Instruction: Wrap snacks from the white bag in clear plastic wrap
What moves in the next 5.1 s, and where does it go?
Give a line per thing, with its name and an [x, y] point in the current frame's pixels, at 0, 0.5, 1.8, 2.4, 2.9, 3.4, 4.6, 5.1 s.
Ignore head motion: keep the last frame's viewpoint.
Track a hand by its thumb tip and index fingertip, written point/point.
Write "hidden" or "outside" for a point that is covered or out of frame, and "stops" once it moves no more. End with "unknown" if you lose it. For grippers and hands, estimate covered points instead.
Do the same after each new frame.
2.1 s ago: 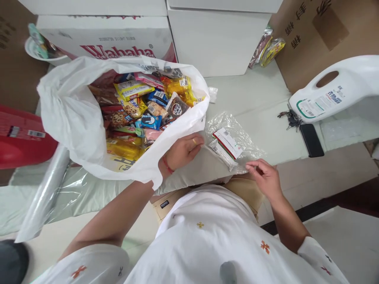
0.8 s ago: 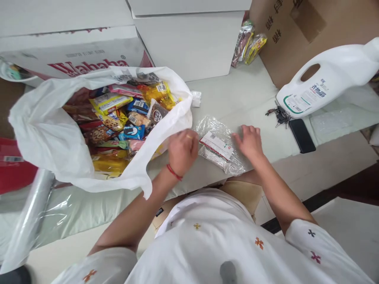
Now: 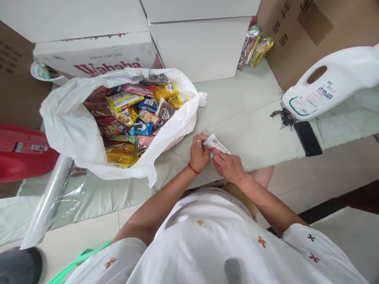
snack packets in clear plastic wrap: [218, 148] [221, 151] [211, 153] [212, 151] [209, 154] [212, 154] [210, 151] [216, 166]
left hand: [205, 145]/[209, 139] [216, 152]/[224, 148] [222, 167]/[221, 147] [218, 158]/[225, 153] [214, 154]/[198, 139] [212, 157]/[216, 150] unknown
right hand: [213, 160]/[212, 159] [215, 164]/[211, 161] [215, 152]/[220, 156] [223, 143]/[224, 139] [202, 138]/[202, 140] [215, 165]/[210, 150] [219, 145]/[218, 140] [226, 163]/[225, 159]

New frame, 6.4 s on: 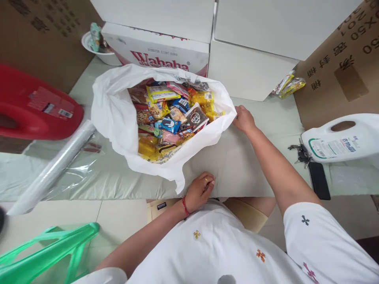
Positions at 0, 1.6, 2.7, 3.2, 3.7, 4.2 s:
clear plastic wrap sheet: hidden [226, 177] [224, 164] [220, 168] [219, 168] [238, 161]
left hand: [214, 181]/[214, 188] [198, 180]/[193, 184] [220, 176]/[216, 179] [219, 174]/[215, 176] [217, 169]/[214, 174] [227, 179]/[223, 178]
right hand: [230, 116]/[230, 115] [254, 170]/[257, 170] [243, 156]/[243, 155] [243, 156]/[245, 154] [222, 174]/[221, 175] [225, 174]/[226, 175]

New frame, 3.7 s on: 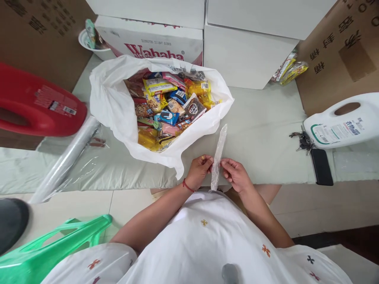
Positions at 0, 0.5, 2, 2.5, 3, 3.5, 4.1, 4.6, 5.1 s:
clear plastic wrap sheet: [218, 156] [237, 149] [229, 154] [236, 151] [238, 163] [225, 162] [232, 162] [227, 168] [232, 162]
left hand: [216, 157]/[214, 163] [226, 166]/[222, 166] [225, 161]/[220, 167] [225, 165]/[220, 170] [227, 159]/[221, 165] [228, 161]/[221, 165] [231, 168]/[225, 174] [225, 155]/[223, 164] [226, 160]/[226, 169]
right hand: [221, 161]/[221, 163] [224, 161]/[226, 164] [233, 169]/[233, 174] [231, 160]/[231, 164] [230, 166]/[231, 167] [229, 165]/[227, 169] [234, 158]/[233, 162] [234, 163]/[231, 167] [237, 152]/[235, 157]

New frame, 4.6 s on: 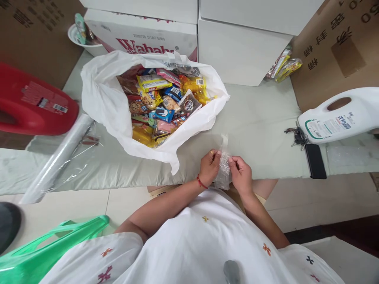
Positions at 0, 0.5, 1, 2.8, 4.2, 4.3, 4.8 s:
clear plastic wrap sheet: [223, 164] [228, 158] [228, 165] [225, 144] [235, 142] [232, 142] [226, 149]
left hand: [221, 151]/[219, 160] [223, 156]/[222, 165] [228, 151]/[223, 160] [227, 153]/[227, 161] [223, 154]/[219, 161] [223, 154]/[219, 161] [219, 146]/[218, 159]
right hand: [230, 159]/[228, 163] [233, 148]/[231, 154] [232, 150]/[230, 153] [241, 147]/[239, 150] [244, 145]/[243, 155] [246, 145]/[238, 154] [236, 157]/[237, 161]

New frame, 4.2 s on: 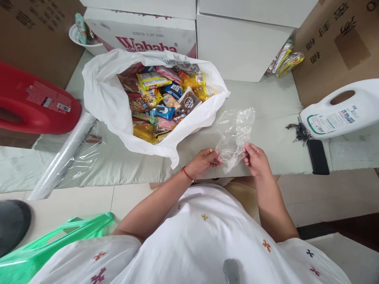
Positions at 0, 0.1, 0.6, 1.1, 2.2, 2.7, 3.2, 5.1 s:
clear plastic wrap sheet: [235, 138] [232, 139] [227, 145] [224, 150] [233, 159] [231, 158] [227, 152] [224, 150]
left hand: [223, 151]/[219, 158] [223, 150]/[219, 158] [219, 142]/[219, 156] [210, 151]/[208, 157] [213, 162]/[209, 146] [211, 164]/[207, 148] [208, 162]/[203, 148] [208, 149]/[205, 135]
right hand: [244, 141]/[243, 151] [246, 141]/[238, 150] [236, 153]/[237, 157] [234, 162]/[237, 167] [258, 150]/[259, 156] [235, 138]/[238, 138] [246, 122]/[246, 125] [223, 183]/[211, 171]

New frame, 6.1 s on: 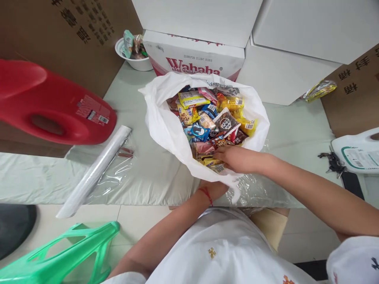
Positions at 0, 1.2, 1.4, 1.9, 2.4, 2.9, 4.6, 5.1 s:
red and green snack packets: hidden hidden hidden hidden hidden [189, 132] hidden [215, 95]
right hand: [225, 164]/[211, 162] [200, 131]/[203, 129] [190, 139]/[185, 135] [184, 136]/[187, 131] [186, 137]/[187, 131] [190, 141]/[192, 134] [172, 110]/[171, 103] [211, 106]/[214, 99]

